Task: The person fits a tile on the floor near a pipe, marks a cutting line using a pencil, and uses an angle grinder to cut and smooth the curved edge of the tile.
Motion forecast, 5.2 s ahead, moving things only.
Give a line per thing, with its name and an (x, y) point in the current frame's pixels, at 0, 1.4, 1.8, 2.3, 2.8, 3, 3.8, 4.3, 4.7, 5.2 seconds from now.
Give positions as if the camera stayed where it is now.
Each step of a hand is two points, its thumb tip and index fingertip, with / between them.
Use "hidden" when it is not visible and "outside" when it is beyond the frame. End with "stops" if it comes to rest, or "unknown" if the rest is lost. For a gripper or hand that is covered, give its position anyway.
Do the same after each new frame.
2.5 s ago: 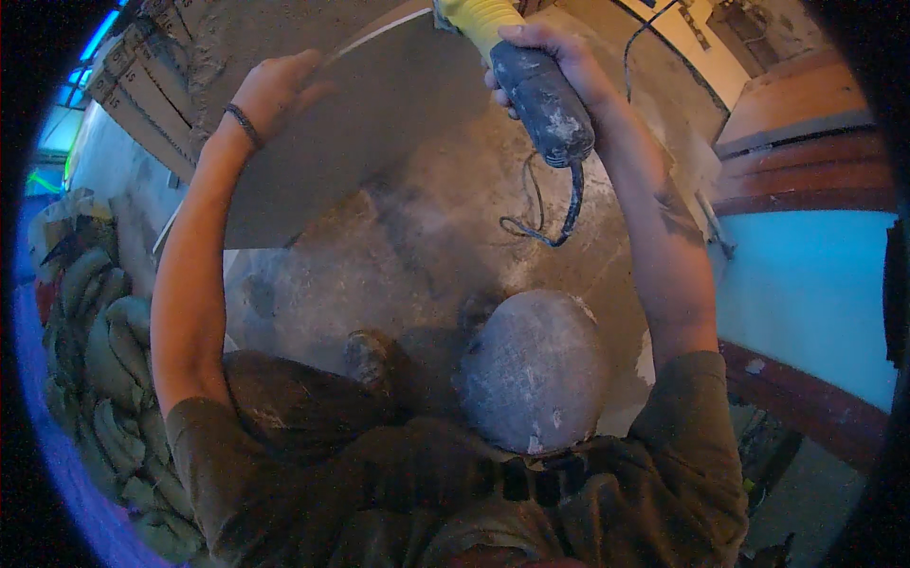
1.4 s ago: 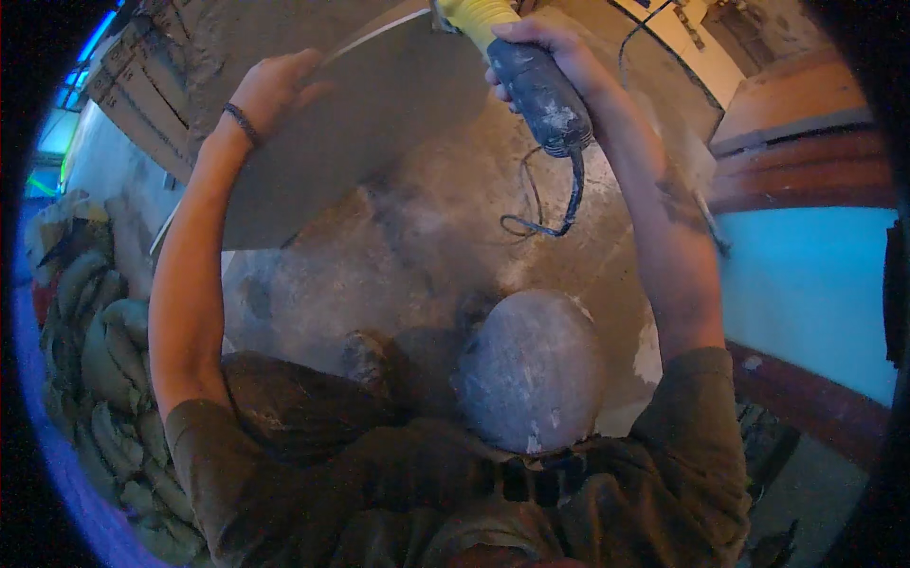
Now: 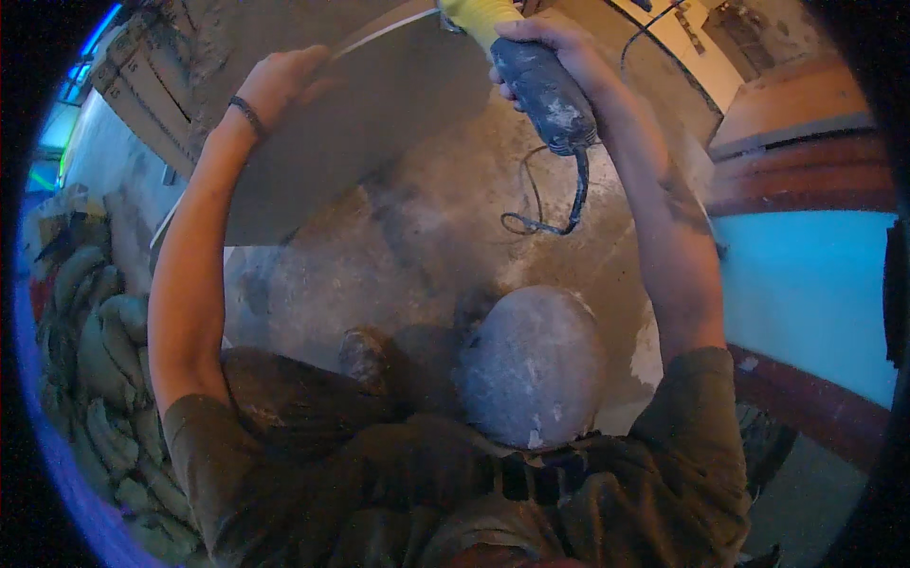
yellow and black angle grinder: (518, 54) (519, 59) (560, 39) (520, 49) (530, 44) (533, 42) (549, 32) (537, 36) (539, 35) (547, 34)
large gray notched tile: (340, 133) (338, 133) (340, 128) (342, 129) (346, 124) (347, 120) (349, 116) (344, 123) stops
left hand: (340, 78)/(314, 67) (338, 78)/(316, 65) (338, 73)/(317, 60) (330, 75)/(314, 60) (343, 68)/(320, 56) (345, 68)/(323, 56) (353, 65)/(332, 52) (351, 72)/(333, 58) stops
right hand: (505, 29)/(497, 58) (505, 30)/(497, 58) (556, 8)/(541, 28) (511, 18)/(500, 44) unknown

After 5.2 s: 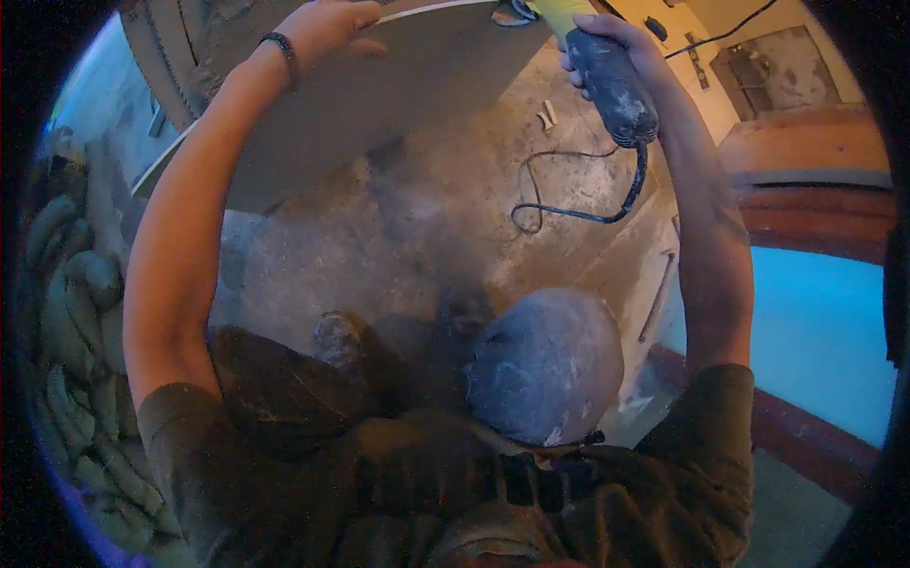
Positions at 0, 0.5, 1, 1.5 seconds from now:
yellow and black angle grinder: (587, 47) (569, 50) (622, 60) (557, 149)
large gray notched tile: (353, 95) (341, 95) (346, 84) (344, 65)
left hand: (379, 46)/(360, 26) (373, 48)/(349, 31) (355, 8)/outside (308, 8)/outside
right hand: (578, 19)/(563, 47) (561, 24)/(554, 49) (639, 61)/(624, 63) (553, 171)/(555, 155)

